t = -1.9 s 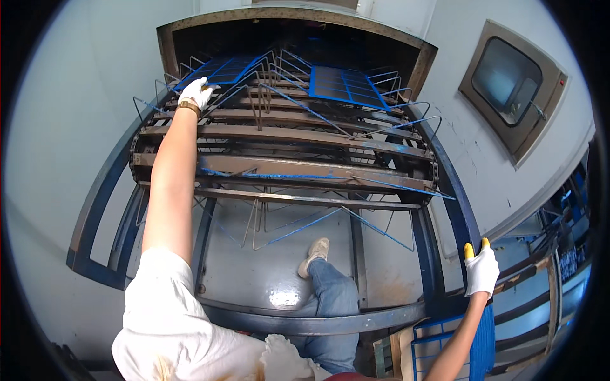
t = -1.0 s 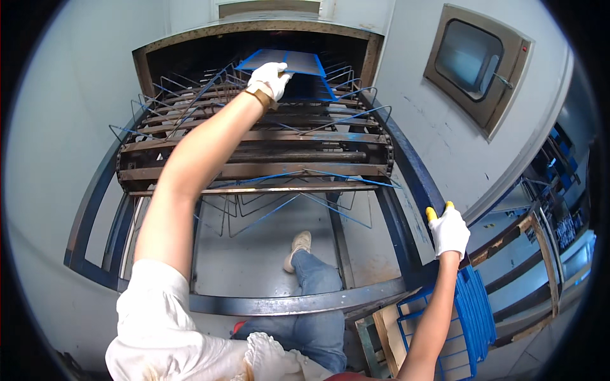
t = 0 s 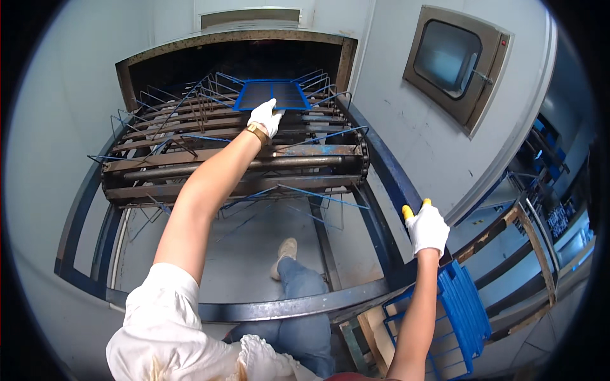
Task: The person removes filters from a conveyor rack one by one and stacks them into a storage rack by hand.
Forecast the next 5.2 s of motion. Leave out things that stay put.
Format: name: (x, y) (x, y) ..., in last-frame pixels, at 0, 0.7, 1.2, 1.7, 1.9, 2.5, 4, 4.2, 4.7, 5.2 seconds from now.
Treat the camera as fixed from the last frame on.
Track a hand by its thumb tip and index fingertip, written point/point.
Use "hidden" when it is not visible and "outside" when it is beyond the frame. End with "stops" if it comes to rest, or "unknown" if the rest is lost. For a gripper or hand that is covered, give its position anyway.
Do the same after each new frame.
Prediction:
blue-framed mesh filter: (273, 94) (334, 215) (465, 321) (430, 345) (434, 337) (437, 337) (433, 342) stops
blue-framed mesh filter: (273, 96) (316, 231) (460, 327) (430, 347) (434, 338) (437, 337) hidden hidden hidden hidden
left hand: (275, 98)/(278, 97) (288, 254)/(298, 231) (321, 320)/(328, 292) (320, 324)/(328, 294) (320, 324)/(327, 293) (322, 325)/(327, 296) stops
right hand: (407, 211)/(429, 204) (399, 230)/(387, 218) (472, 354)/(480, 348) (430, 359)/(439, 354) (437, 351)/(446, 345) (450, 318)/(473, 308) (423, 232)/(442, 221) stops

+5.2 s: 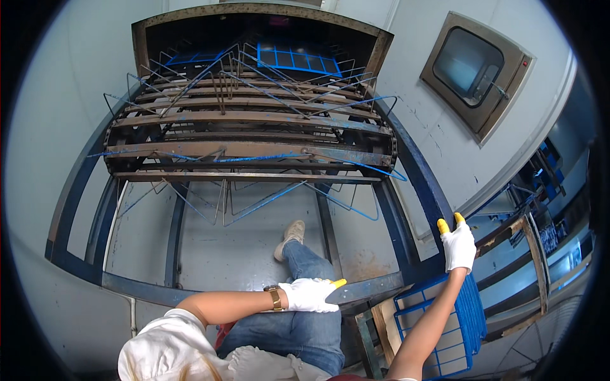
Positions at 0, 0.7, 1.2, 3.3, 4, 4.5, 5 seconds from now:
left hand: (337, 310)/(339, 283) (337, 310)/(336, 285) (337, 309)/(340, 281) (340, 311)/(337, 287) (230, 353)/(218, 330) (352, 279)/(351, 248) (316, 76)/(312, 80)
right hand: (443, 222)/(460, 214) (443, 222)/(460, 215) (443, 222)/(460, 215) (463, 219)/(472, 216) (441, 216)/(457, 208) (433, 228)/(453, 215) (432, 233)/(453, 220)

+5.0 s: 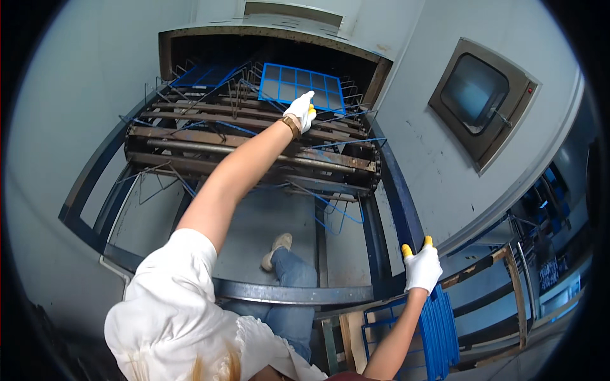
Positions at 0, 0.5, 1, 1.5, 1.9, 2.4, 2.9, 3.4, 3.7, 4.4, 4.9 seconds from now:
blue-framed mesh filter: (301, 89) (299, 98) hidden hidden hidden hidden hidden hidden hidden (258, 186) (258, 186)
left hand: (314, 94)/(312, 98) (299, 91)/(296, 93) (292, 83)/(296, 90) (290, 108)/(286, 104) (300, 106)/(297, 105) (301, 110)/(294, 110) (301, 115)/(294, 108) (305, 116)/(299, 116) (306, 114)/(302, 114) (302, 112)/(296, 105) (283, 39)/(291, 53)
right hand: (406, 248)/(430, 239) (405, 248)/(429, 237) (409, 252)/(432, 241) (406, 251)/(430, 239) (414, 248)/(433, 235) (319, 204)/(320, 194) (341, 167)/(342, 158) (347, 146)/(346, 141) (385, 115)/(388, 109) (442, 168)/(445, 158) (446, 159)/(449, 148)

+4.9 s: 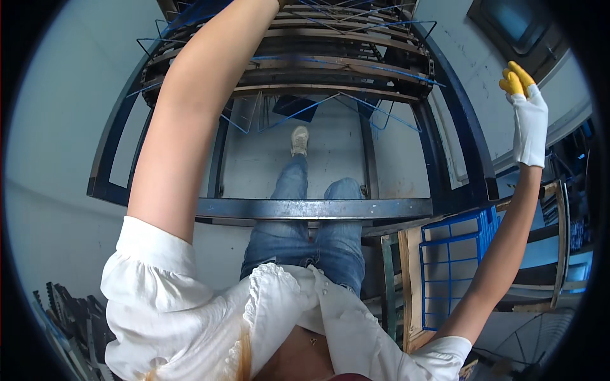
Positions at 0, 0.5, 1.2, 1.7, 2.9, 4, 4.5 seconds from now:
blue-framed mesh filter: (198, 11) (198, 11) (198, 11) (198, 11) outside (458, 285) (449, 283)
left hand: outside outside outside outside (166, 19)/(177, 9) (354, 188)/(358, 189) (337, 190)/(340, 192)
right hand: (512, 83)/(512, 70) (459, 151)/(480, 129) (468, 155)/(480, 130) (468, 159)/(483, 131) (464, 126)/(475, 104) (445, 309)/(453, 304) (457, 316)/(472, 331)

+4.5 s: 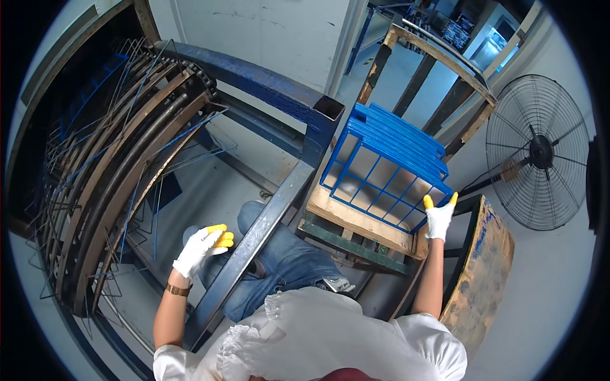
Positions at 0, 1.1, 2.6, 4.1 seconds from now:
blue-framed mesh filter: (386, 187) (348, 238) (348, 238) hidden
blue-framed mesh filter: (91, 95) (91, 95) (216, 174) (380, 184)
left hand: (218, 231)/(225, 229) (117, 137)/(138, 138) (234, 227)/(237, 216) (267, 255)/(247, 223)
right hand: (425, 196)/(452, 189) (298, 114)/(301, 77) (316, 111)/(321, 54) (389, 163)/(407, 134)

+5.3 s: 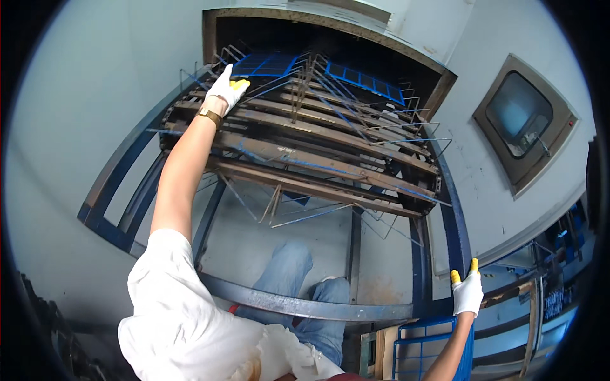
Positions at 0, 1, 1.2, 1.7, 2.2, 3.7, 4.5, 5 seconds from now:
blue-framed mesh filter: (262, 66) (333, 77) (446, 211) (437, 369) (427, 363) (420, 368) stops
left hand: (227, 67)/(241, 75) (269, 121)/(279, 104) (373, 247)/(384, 231) (343, 320)/(354, 303) (324, 318)/(335, 294) (334, 321)/(344, 300) (253, 312)/(252, 283) (252, 310)/(252, 282)
right hand: (457, 275)/(479, 262) (482, 259)/(475, 226) (484, 291)/(475, 257) outside (435, 378)/(453, 368) (455, 278)/(476, 267) (461, 275)/(480, 267) (462, 273)/(480, 265)

